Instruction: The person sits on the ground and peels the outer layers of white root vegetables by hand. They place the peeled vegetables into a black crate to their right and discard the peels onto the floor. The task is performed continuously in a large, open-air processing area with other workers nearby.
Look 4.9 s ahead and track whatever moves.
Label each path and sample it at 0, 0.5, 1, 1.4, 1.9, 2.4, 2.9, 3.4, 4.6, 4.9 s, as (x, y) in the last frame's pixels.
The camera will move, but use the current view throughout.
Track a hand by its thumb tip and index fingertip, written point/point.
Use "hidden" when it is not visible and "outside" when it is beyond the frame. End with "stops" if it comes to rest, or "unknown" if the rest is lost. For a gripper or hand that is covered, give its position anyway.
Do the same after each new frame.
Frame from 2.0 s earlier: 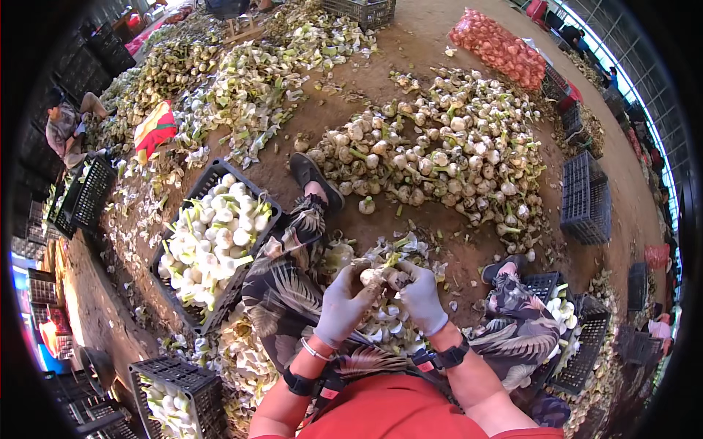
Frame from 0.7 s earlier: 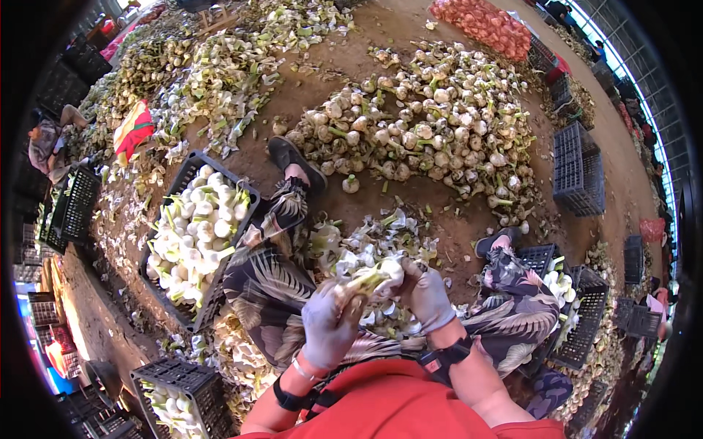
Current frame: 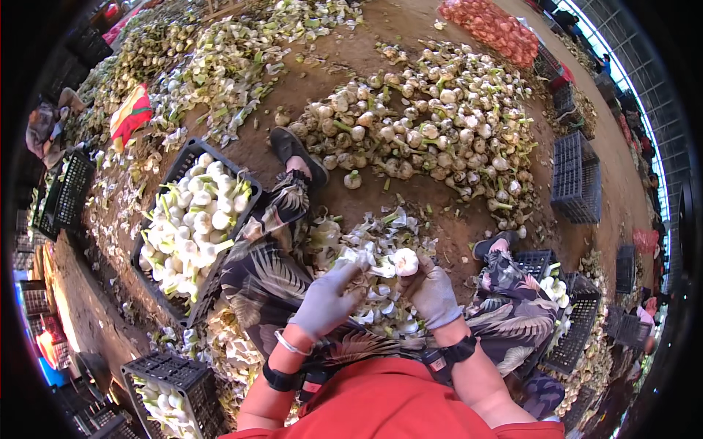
white garlic bulb with stalk: (404, 261) (275, 260) hidden hidden hidden hidden hidden hidden hidden hidden
white garlic bulb with stalk: (353, 180) (353, 180) (353, 180) (359, 184) (387, 233) (394, 260) (408, 265) (413, 267) (428, 250) (411, 280)
left hand: (363, 286)/(362, 275) (376, 289)/(369, 287) (348, 243)/(342, 229) (368, 258)/(356, 240) (382, 253)/(366, 226) (389, 278)/(372, 241) (397, 258)/(398, 245) (393, 259)/(387, 245) (314, 293)/(304, 285) (407, 308)/(396, 288)
right hand: (422, 250)/(406, 253) (307, 236)/(294, 228) (409, 246)/(406, 234) (368, 189)/(359, 182) (402, 221)/(393, 212) (402, 247)/(393, 256) (412, 258)/(402, 263) (401, 260)/(391, 262) (451, 236)/(430, 237) (448, 266)/(429, 264)

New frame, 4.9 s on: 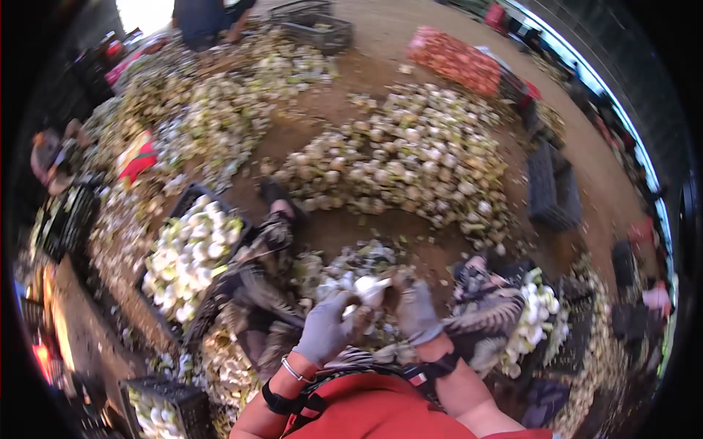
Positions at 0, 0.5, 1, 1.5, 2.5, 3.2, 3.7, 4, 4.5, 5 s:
white garlic bulb with stalk: (369, 290) (554, 342) hidden hidden hidden hidden hidden hidden hidden hidden
white garlic bulb with stalk: hidden hidden hidden hidden hidden hidden (362, 223) (352, 260) (356, 275) (360, 313)
left hand: (366, 313)/(356, 298) (289, 267)/(291, 255) (170, 311)/(169, 304) (181, 364)/(180, 363) (168, 347)/(170, 350) (302, 247)/(292, 225) (340, 268)/(335, 261) (356, 270)/(343, 242) (354, 270)/(354, 259) (353, 281)/(374, 304)
right hand: (398, 273)/(385, 276) (546, 348)/(548, 342) (539, 258)/(536, 252) (380, 250)/(379, 243) (403, 305)/(401, 302) (363, 229)/(367, 214) (356, 228)/(358, 222) (359, 255)/(354, 255) (370, 273)/(366, 268) (370, 288)/(364, 272)

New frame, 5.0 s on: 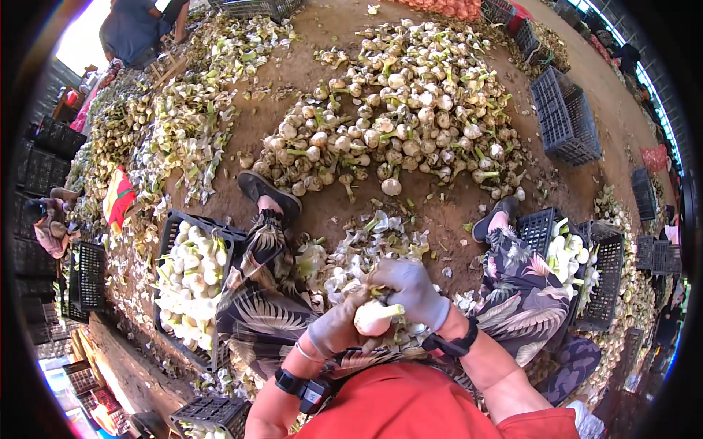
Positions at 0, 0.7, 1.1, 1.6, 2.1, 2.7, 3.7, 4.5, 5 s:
white garlic bulb with stalk: (372, 318) (414, 271) (434, 273) (473, 261) (556, 311) hidden hidden hidden hidden
white garlic bulb with stalk: (391, 187) (391, 187) (391, 187) (391, 187) (391, 187) (389, 190) (365, 268) (375, 309) (395, 311)
left hand: (357, 287)/(387, 303) (364, 313)/(349, 296) (375, 285)/(369, 278) (387, 280)/(401, 285) (370, 285)/(368, 291) (360, 272)/(358, 269) (370, 277)/(360, 255) (368, 288)/(395, 309) (387, 286)/(398, 289)
right hand: (380, 287)/(369, 270) (433, 261)/(428, 261) (455, 268)/(441, 268) (490, 261)/(486, 252) (559, 309)/(557, 304) (392, 198)/(390, 184) (395, 272)/(387, 261) (400, 298)/(396, 286) (420, 290)/(415, 279)

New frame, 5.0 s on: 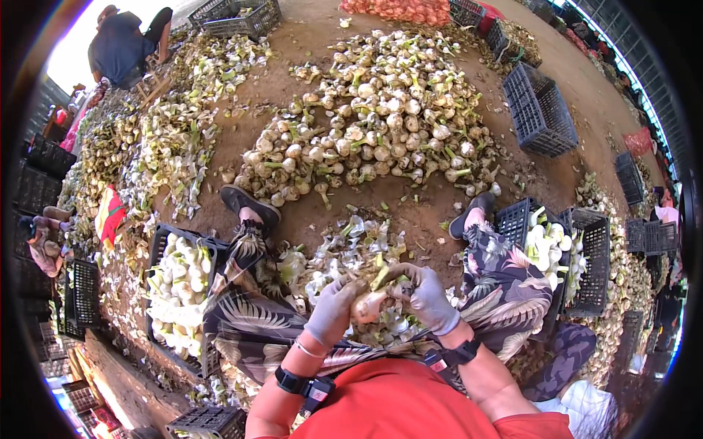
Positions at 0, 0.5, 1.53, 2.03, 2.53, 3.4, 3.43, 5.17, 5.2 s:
white garlic bulb with stalk: (369, 305) (391, 273) (407, 276) (397, 290) (405, 287) hidden hidden hidden hidden
left hand: (359, 282)/(371, 284) (360, 303)/(346, 288) (373, 328)/(368, 325) (364, 300)/(366, 291) (384, 341)/(384, 333) (336, 281)/(340, 270) (333, 283)/(337, 269) (329, 277)/(344, 267) (327, 280)/(345, 271)
right hand: (392, 284)/(386, 274) (423, 259)/(418, 253) (433, 254)/(428, 256) (416, 272)/(418, 268) (428, 261)/(425, 265) (576, 256)/(571, 244) (564, 243)/(558, 233) (354, 278)/(348, 263) (353, 280)/(347, 265)

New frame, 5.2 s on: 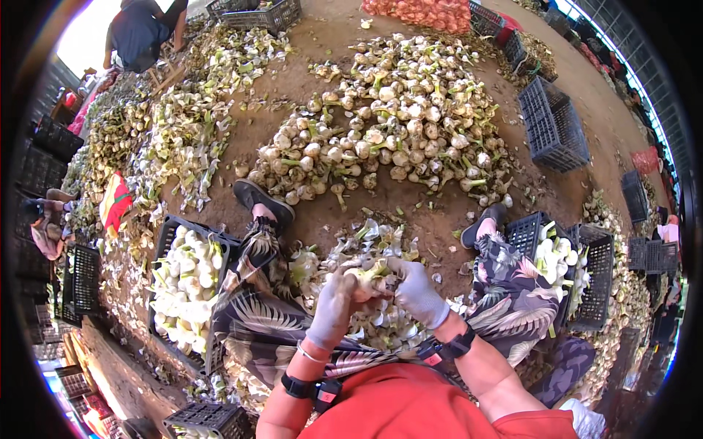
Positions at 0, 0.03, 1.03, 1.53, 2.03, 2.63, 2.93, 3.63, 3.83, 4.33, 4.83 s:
white garlic bulb with stalk: (364, 284) (360, 285) (410, 269) hidden hidden hidden hidden hidden hidden hidden hidden
white garlic bulb with stalk: (369, 181) (369, 181) (369, 181) (369, 181) (369, 181) (359, 211) (345, 256) (361, 276) (363, 300) (374, 287) (370, 276)
left hand: (350, 281)/(364, 271) (348, 284)/(366, 275) (351, 321)/(341, 309) (359, 289)/(360, 287) (358, 289)/(352, 278) (355, 270)/(341, 259) (353, 267)/(338, 247) (351, 273)/(360, 264) (355, 280)/(375, 292) (349, 283)/(352, 280) (363, 289)/(350, 283)
right hand: (375, 283)/(369, 267) (374, 285)/(368, 269) (437, 264)/(425, 267) (587, 288)/(587, 278) (463, 191)/(455, 182) (370, 204)/(360, 201) (363, 242)/(356, 236) (370, 276)/(363, 266) (380, 290)/(364, 273) (390, 278)/(382, 273) (388, 269)/(382, 264)

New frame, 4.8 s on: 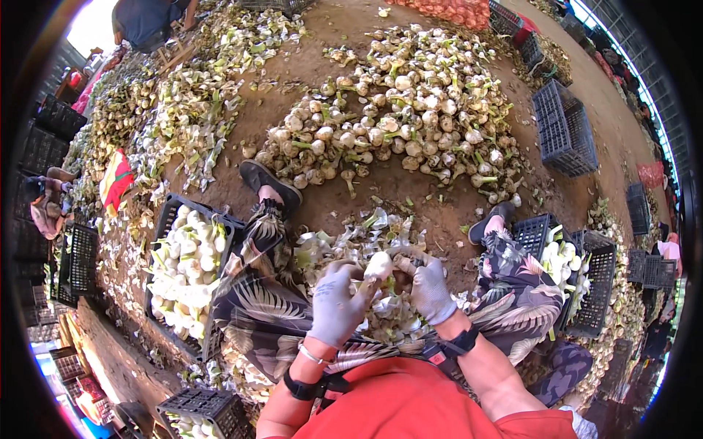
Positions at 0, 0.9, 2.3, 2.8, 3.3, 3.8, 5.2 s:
white garlic bulb with stalk: hidden hidden (348, 269) (355, 298) (380, 264) (373, 265) hidden
white garlic bulb with stalk: (348, 176) (348, 176) (348, 176) (348, 176) (348, 176) (348, 176) (334, 209)
left hand: (372, 280)/(358, 273) (202, 267)/(186, 253) (355, 277)/(328, 239) (351, 283)/(371, 298) (339, 277)/(344, 278) (350, 293)/(341, 274) (325, 258)/(311, 236)
right hand: (398, 260)/(392, 255) (382, 205)/(381, 196) (366, 270)/(361, 257) (361, 280)/(353, 271) (386, 268)/(378, 261) (391, 258)/(381, 261) (351, 215)/(345, 208)

